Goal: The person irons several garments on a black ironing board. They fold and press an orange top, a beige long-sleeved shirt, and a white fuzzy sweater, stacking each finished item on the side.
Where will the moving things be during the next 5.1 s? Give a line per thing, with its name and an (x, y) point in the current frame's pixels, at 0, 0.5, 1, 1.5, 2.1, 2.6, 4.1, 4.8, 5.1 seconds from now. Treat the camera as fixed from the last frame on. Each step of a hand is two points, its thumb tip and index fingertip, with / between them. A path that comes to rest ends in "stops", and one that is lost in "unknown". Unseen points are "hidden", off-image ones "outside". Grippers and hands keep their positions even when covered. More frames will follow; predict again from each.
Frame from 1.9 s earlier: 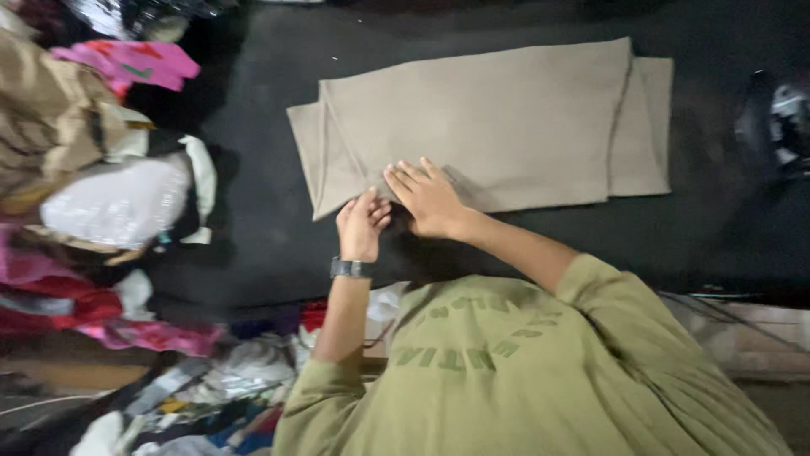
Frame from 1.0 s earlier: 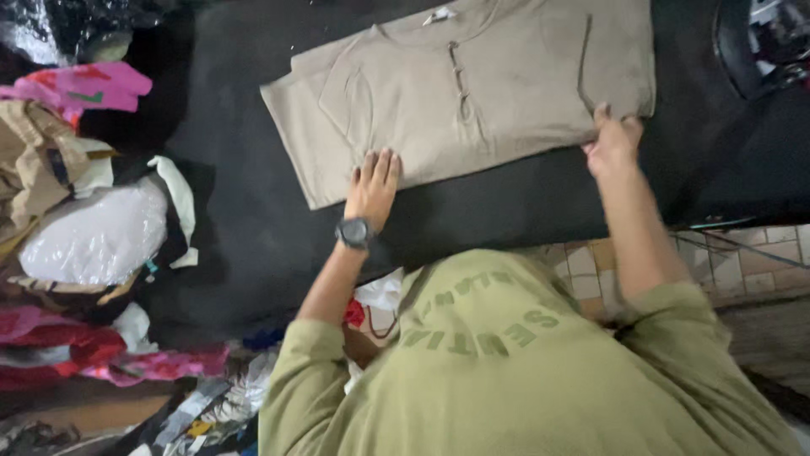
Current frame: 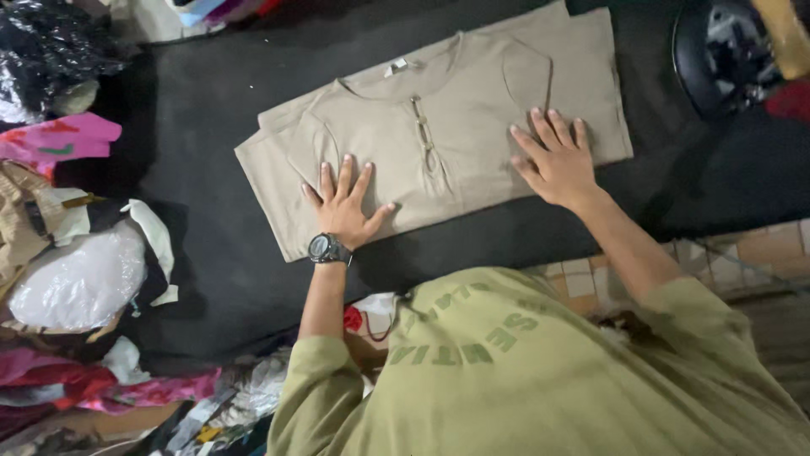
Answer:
steam iron with wooden handle: (732, 57) (710, 73) (481, 89) (590, 31) (622, 140) (505, 165) (277, 205) (358, 148) (363, 257)
left hand: (391, 209)/(368, 167) (391, 199)/(363, 161) (392, 197)/(365, 159) (391, 197)/(364, 158) (351, 238)/(343, 241) (345, 243)/(339, 244) (295, 245)/(286, 253) (235, 292)/(225, 297) (268, 233)/(256, 235)
right hand: (525, 157)/(531, 132) (742, 63)/(770, 56) (497, 60)/(480, 0) outside (639, 125)/(664, 111) (542, 151)/(534, 125) (299, 186)/(290, 171) (357, 123)/(359, 111) (395, 257)/(380, 247)

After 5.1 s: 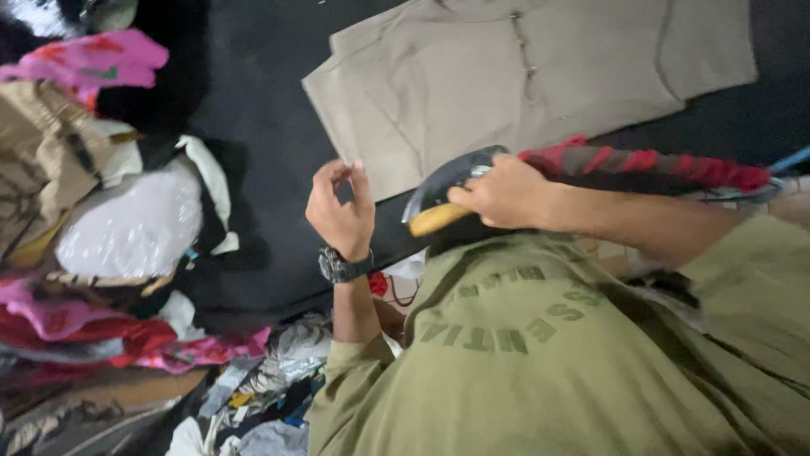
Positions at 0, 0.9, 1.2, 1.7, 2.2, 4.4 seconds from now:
beige long-sleeved shirt: (525, 82) (525, 82) (525, 82) (519, 64) outside outside
steam iron with wooden handle: (456, 193) (605, 75) outside outside stops
white fuzzy sweater: (129, 225) (129, 225) (129, 225) (129, 225) (129, 225) (164, 154)
clear plastic bag: (129, 225) (129, 225) (129, 225) (129, 225) (129, 225) (164, 154)
left hand: (354, 164)/(340, 165) (437, 158)/(427, 159) (427, 200)/(434, 193) (417, 163)/(423, 172) outside (145, 153)/(104, 135)
right hand: (479, 196)/(462, 186) (646, 78)/(643, 58) outside (650, 85)/(654, 107) outside (528, 190)/(535, 190)

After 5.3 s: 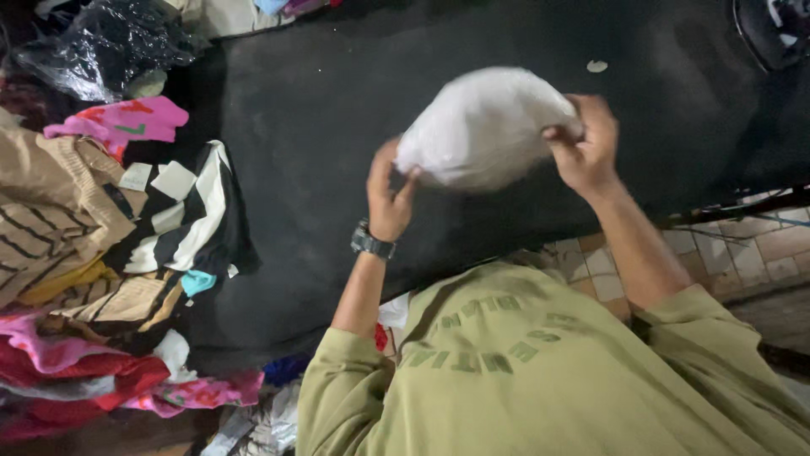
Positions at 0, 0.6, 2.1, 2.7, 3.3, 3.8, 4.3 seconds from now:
white fuzzy sweater: (487, 129) (475, 172) (443, 195) (445, 195) (450, 190) (425, 215) (453, 163)
clear plastic bag: (487, 129) (475, 172) (472, 180) (473, 180) (468, 180) (430, 206) (271, 321)
left hand: (417, 169)/(405, 149) (420, 218)/(420, 206) (460, 191)/(436, 151) (460, 194)/(434, 156) (385, 185)/(385, 182) (367, 211)/(380, 205) (169, 449)/(188, 421)
right hand: (544, 122)/(556, 106) (533, 167)/(539, 152) (564, 157)/(560, 157) (523, 145)/(525, 139) (504, 186)/(502, 169) (463, 210)/(454, 185) (475, 136)/(476, 108)

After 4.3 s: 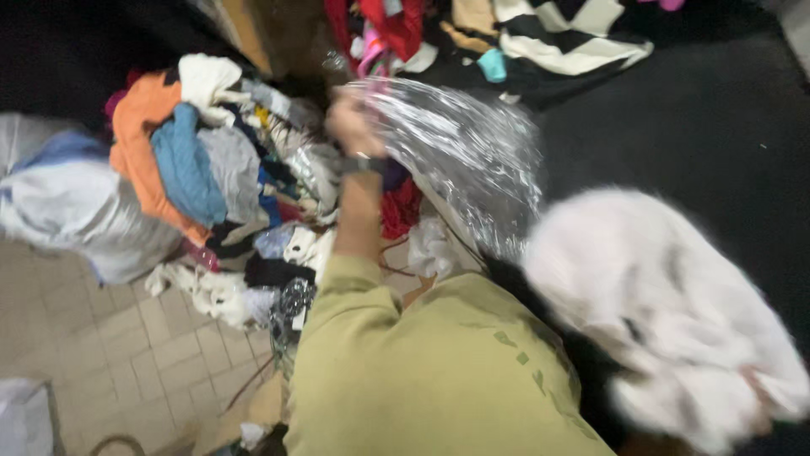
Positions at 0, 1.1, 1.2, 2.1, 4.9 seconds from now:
white fuzzy sweater: (664, 317) (658, 337) (655, 337) (681, 365) (678, 366)
right hand: (703, 338)/(734, 334) (713, 365)/(738, 376) (708, 369)/(740, 384) outside outside

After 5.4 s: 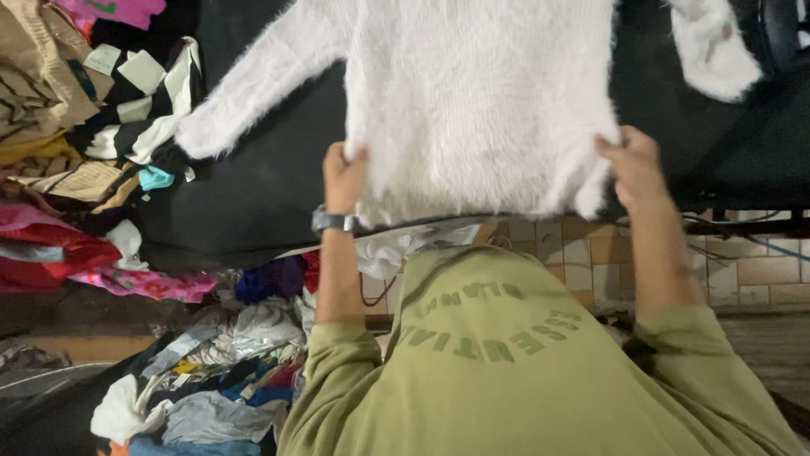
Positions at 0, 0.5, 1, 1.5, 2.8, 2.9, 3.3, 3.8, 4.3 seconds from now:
white fuzzy sweater: (481, 89) (479, 124) (468, 109) (473, 109) (462, 100) (460, 100) (459, 102) (477, 100) (464, 104)
left hand: (362, 147)/(354, 148) (360, 230)/(352, 232) (318, 68)/(312, 46) (413, 46)/(395, 15) (406, 42)/(401, 46) (396, 39)/(389, 41) (381, 26)/(371, 28) (370, 40)/(344, 49) (223, 106)/(239, 103)
right hand: (599, 141)/(603, 138) (607, 220)/(624, 211) (576, 32)/(593, 2) (520, 28)/outside outside outside (556, 10)/outside (521, 50)/(537, 5) (563, 102)/(595, 76)

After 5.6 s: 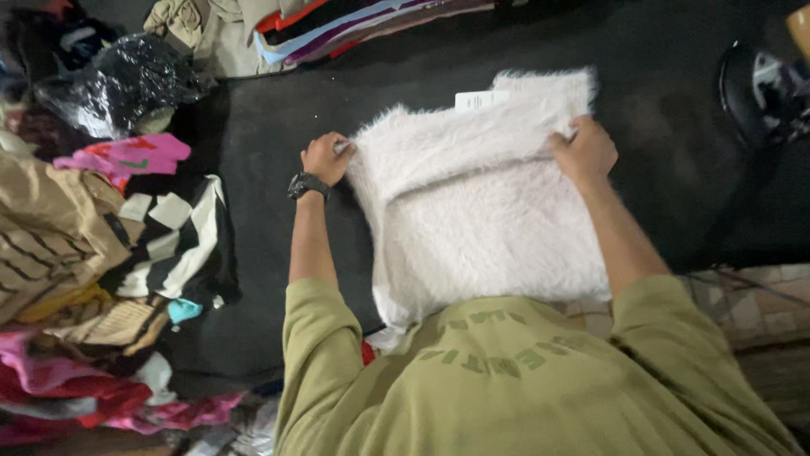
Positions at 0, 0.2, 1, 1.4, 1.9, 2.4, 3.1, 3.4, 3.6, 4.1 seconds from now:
steam iron with wooden handle: (766, 95) (766, 95) (647, 87) (368, 165) (584, 115) (716, 118) stops
white fuzzy sweater: (481, 196) (478, 197) (480, 200) (480, 200) (480, 200) (481, 197) (468, 147) (474, 147) (471, 155) (474, 158)
left hand: (358, 141)/(350, 132) (388, 149)/(384, 130) (341, 229)/(315, 219) (341, 231)/(315, 220) (340, 232)/(319, 221) (381, 321)/(402, 303) (352, 173)/(342, 191) (346, 169)/(345, 188) (364, 209)/(353, 210) (365, 258)/(346, 246)
right hand: (552, 131)/(569, 119) (521, 130)/(525, 108) (643, 92)/(668, 51) (369, 152)/(332, 117) (592, 103)/(589, 49) (639, 252)/(615, 256) (582, 102)/(595, 104) (593, 96)/(599, 104) (594, 142)/(606, 136) (717, 123)/(744, 104)

